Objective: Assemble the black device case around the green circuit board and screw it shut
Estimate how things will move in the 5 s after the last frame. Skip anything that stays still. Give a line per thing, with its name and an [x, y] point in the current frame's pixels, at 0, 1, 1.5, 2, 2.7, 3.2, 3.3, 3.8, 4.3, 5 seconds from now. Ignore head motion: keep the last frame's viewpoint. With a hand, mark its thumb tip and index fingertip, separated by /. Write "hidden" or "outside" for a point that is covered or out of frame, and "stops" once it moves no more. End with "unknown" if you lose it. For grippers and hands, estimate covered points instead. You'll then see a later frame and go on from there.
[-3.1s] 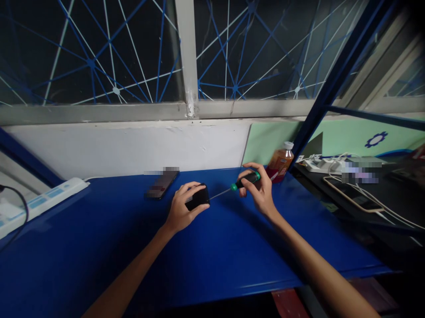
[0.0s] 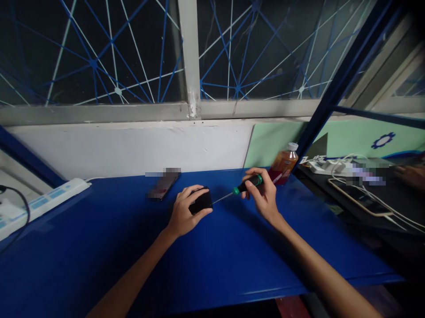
black device case: [199, 203] [199, 202] [198, 202] [198, 201] [198, 202] [198, 203] [198, 203] [200, 204] [200, 203] [197, 214]
green and black screwdriver: [238, 190] [238, 190] [237, 189] [238, 189] [237, 189] [236, 189] [237, 189] [239, 180] [237, 182] [238, 199]
left hand: [210, 208]/[209, 191] [210, 208]/[209, 191] [210, 206]/[208, 191] [209, 206]/[208, 191] [209, 205]/[208, 191] [209, 206]/[208, 191] [209, 206]/[208, 190] [212, 210]/[209, 189] [211, 211]/[210, 189] [215, 223]/[216, 197]
right hand: [246, 182]/[248, 174] [246, 183]/[248, 172] [244, 183]/[248, 172] [239, 184]/[246, 173] [238, 184]/[246, 175] [238, 184]/[245, 176] [238, 181]/[245, 176] [242, 174]/[250, 174] [240, 176]/[247, 175] [243, 197]/[244, 201]

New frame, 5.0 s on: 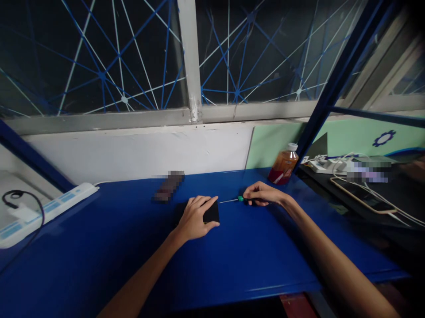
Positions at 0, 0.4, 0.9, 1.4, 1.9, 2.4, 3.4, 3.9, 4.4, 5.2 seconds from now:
right hand: [246, 196]/[246, 201] [245, 206]/[246, 205] [238, 201]/[247, 207] [238, 205]/[247, 209] [239, 203]/[247, 207] [236, 200]/[245, 207] [237, 207]/[245, 207] [236, 203]/[239, 203] [236, 209]/[240, 201] [236, 203]/[239, 202]

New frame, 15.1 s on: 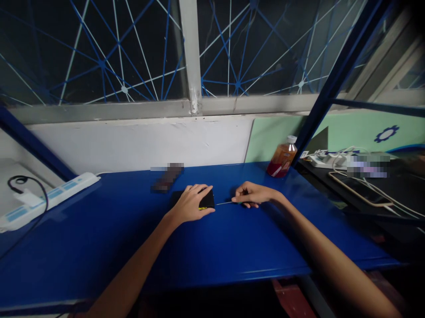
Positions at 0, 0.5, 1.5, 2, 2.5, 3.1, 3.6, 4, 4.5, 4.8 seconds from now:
left hand: [214, 209]/[215, 188] [214, 209]/[211, 190] [214, 208]/[211, 190] [213, 208]/[211, 190] [213, 208]/[212, 190] [211, 207]/[219, 199] [214, 206]/[217, 204] stops
right hand: [234, 200]/[242, 205] [235, 201]/[243, 207] [237, 208]/[242, 204] [238, 201]/[246, 203] [237, 199]/[244, 203] [237, 196]/[243, 203] [239, 209]/[240, 200] [238, 209]/[241, 202] [238, 204]/[243, 203] [238, 211]/[239, 201]

